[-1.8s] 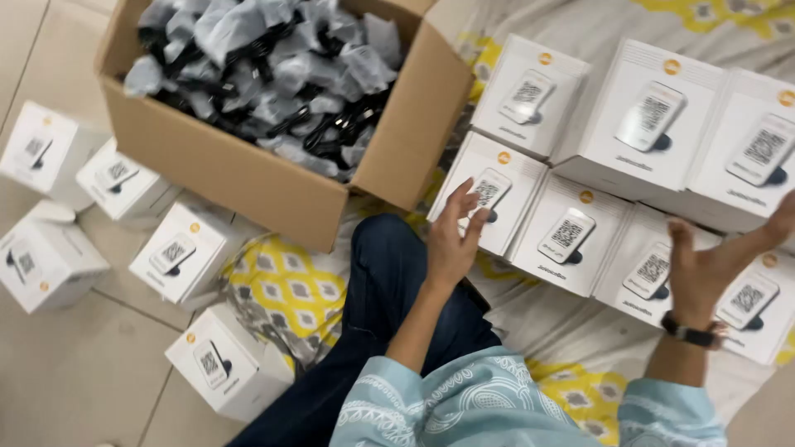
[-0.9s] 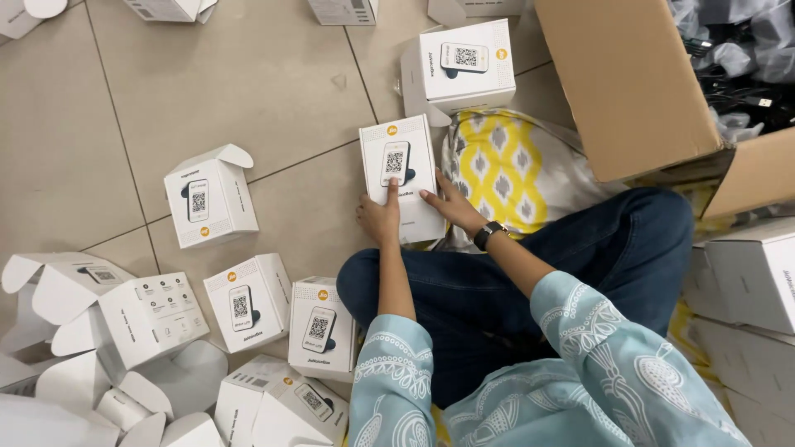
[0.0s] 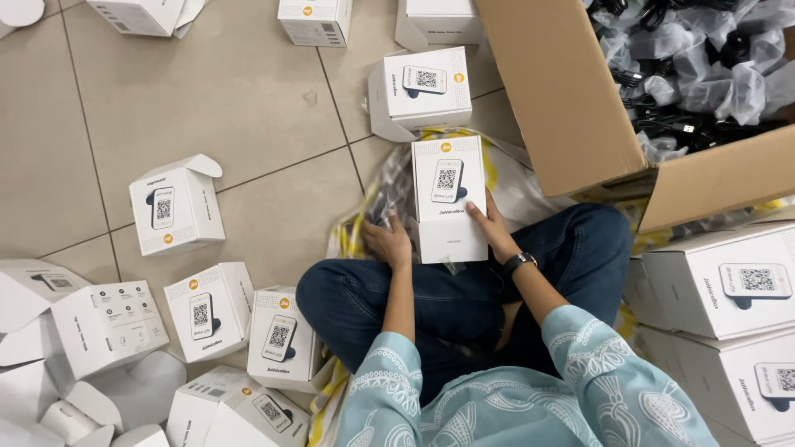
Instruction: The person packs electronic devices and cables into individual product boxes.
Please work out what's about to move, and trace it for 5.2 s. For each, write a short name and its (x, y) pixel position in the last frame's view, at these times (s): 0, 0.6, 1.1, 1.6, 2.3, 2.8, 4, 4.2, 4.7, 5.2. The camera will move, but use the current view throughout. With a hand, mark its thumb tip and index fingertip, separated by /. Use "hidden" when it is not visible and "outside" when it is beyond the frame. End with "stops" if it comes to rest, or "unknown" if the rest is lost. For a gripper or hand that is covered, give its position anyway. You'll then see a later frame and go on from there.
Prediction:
white product box with QR code picture: (450, 196) (452, 193) (444, 193) (452, 189) (437, 170) (440, 175) (436, 176) (442, 176) (458, 180) (458, 180)
small black cutter: (378, 214) (433, 229) (488, 245) (507, 231) hidden hidden hidden hidden hidden hidden
left hand: (395, 210)/(370, 223) (470, 262)/(411, 223) (420, 245)/(420, 226) (432, 236)/(434, 225) (450, 197)/(441, 159) (438, 191)/(441, 176) (445, 208)/(448, 186) (478, 200)/(481, 174) (632, 135)/(639, 117) (625, 82)/(624, 56)
right hand: (468, 203)/(481, 184) (478, 195)/(471, 208) (502, 235)/(480, 240) (455, 245)/(456, 229) (441, 244)/(454, 222) (440, 242)/(452, 215) (445, 243)/(451, 228) (467, 232)/(466, 226) (622, 134)/(645, 143) (607, 139)/(630, 157)

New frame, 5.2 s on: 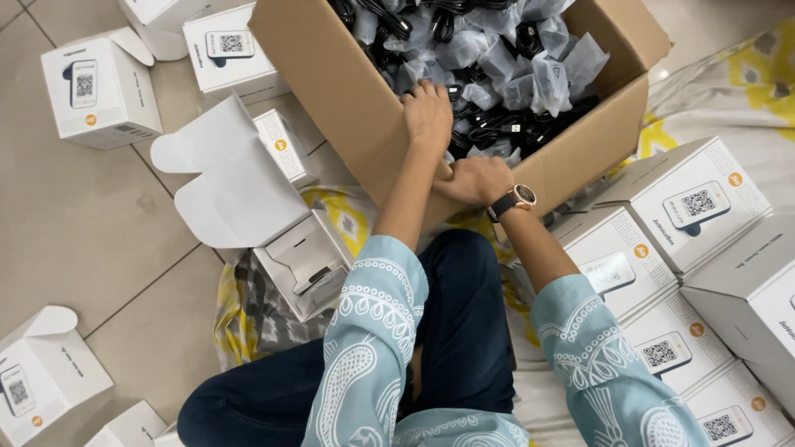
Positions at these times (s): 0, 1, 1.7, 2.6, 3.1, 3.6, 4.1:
coiled black cable: hidden hidden hidden (357, 322) (356, 278) (339, 243) (339, 243)
plastic-wrapped power adapter: hidden hidden hidden hidden (400, 312) (376, 314) (357, 308)
left hand: (440, 110)/(432, 87) (448, 125)/(444, 78) (462, 87)/(443, 69) (327, 339)/(336, 326) (332, 333)/(312, 317) (348, 334)/(330, 312) (342, 324)/(336, 317)
right hand: (430, 179)/(463, 183) (433, 189)/(456, 186) (430, 194)/(451, 186) (383, 292)/(382, 272) (403, 304)/(388, 301) (378, 307)/(370, 294) (370, 301)/(361, 296)

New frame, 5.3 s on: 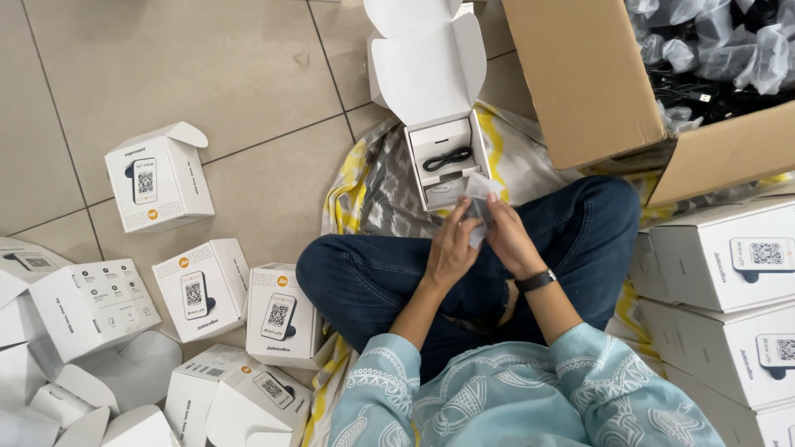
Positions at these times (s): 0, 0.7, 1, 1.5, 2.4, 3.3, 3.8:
plastic-wrapped power adapter: (478, 205) (469, 210) (474, 209) (475, 211) (448, 154) (444, 148) hidden
left hand: (480, 232)/(474, 216) (479, 234)/(468, 201) (478, 233)/(467, 210) (477, 236)/(467, 196) (447, 167)/(440, 140) (459, 181)/(447, 172) (442, 147)/(435, 148)
right hand: (494, 197)/(473, 200) (471, 221)/(466, 198) (470, 222)/(472, 181) (468, 219)/(472, 202) (459, 220)/(471, 164) stops

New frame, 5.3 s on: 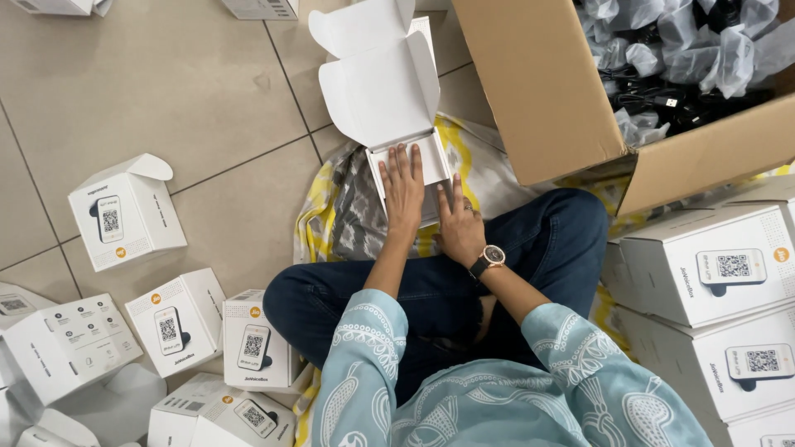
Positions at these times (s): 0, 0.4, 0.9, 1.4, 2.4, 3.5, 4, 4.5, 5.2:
white product box with QR code picture: (407, 168) (405, 174) (406, 178) (410, 186) (420, 186) (415, 201) (416, 197) (418, 210) (421, 204)
left hand: (411, 187)/(412, 145) (416, 185)/(417, 146) (397, 199)/(387, 165) (413, 187)/(379, 170) (408, 223)/(392, 205) (431, 280)/(420, 272) (429, 238)/(383, 207) (422, 245)/(388, 245) (435, 248)/(409, 234)
right hand: (435, 242)/(442, 188) (437, 240)/(443, 183) (443, 242)/(442, 198) (439, 245)/(441, 215) (450, 216)/(455, 197) (502, 193)/(494, 180) (447, 224)/(461, 187) (446, 232)/(465, 215) (452, 226)/(473, 212)

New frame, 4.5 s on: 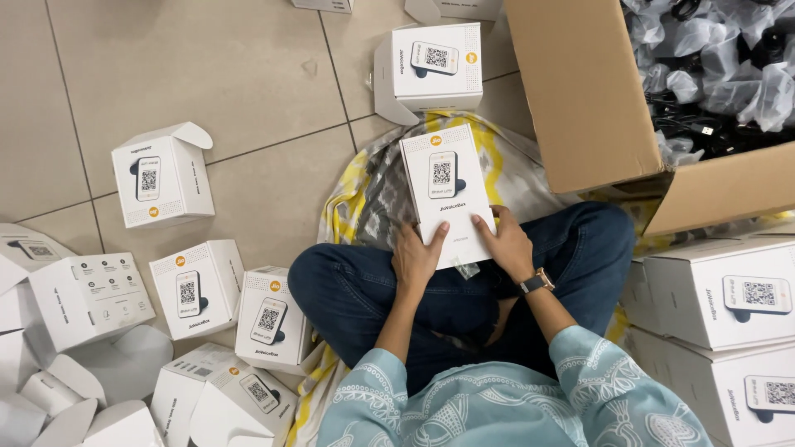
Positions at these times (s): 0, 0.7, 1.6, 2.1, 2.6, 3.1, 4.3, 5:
white product box with QR code picture: (448, 194) (449, 192) (450, 185) (454, 173) (457, 171) (454, 173) (460, 164) (456, 166)
left hand: (450, 226)/(413, 226) (459, 234)/(434, 220) (461, 231)/(417, 205) (450, 224)/(420, 201) (433, 222)/(417, 197) (454, 231)/(449, 233) (445, 230)/(441, 230) (391, 202)/(385, 222)
right hand: (475, 216)/(494, 204) (478, 215)/(499, 206) (467, 229)/(479, 198) (475, 221)/(487, 203) (491, 201)/(485, 204) (484, 203)/(474, 206) (489, 197)/(481, 197) (485, 199)/(475, 199)

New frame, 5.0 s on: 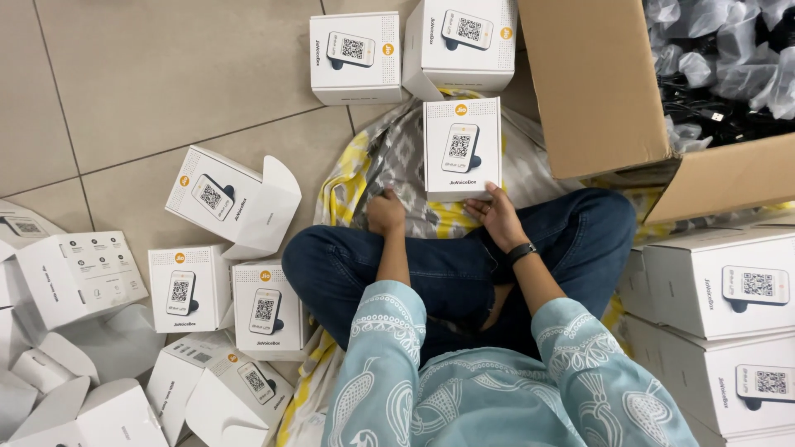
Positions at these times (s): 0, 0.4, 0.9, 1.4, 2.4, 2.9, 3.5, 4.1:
white product box with QR code picture: (462, 149) (465, 154) (480, 158) (776, 262) outside outside hidden hidden
left hand: (393, 184)/(386, 205) (420, 185)/(423, 194) (432, 192)/(440, 188) (643, 281)/(633, 234) outside (492, 187)/(489, 180) (392, 149)/(382, 143) (401, 151)/(399, 153)
right hand: (491, 185)/(480, 184) (495, 185)/(483, 186) (501, 203)/(496, 189) (719, 330)/(719, 287) outside (678, 270)/(694, 255) (447, 128)/(461, 119) (467, 106)/(469, 117)

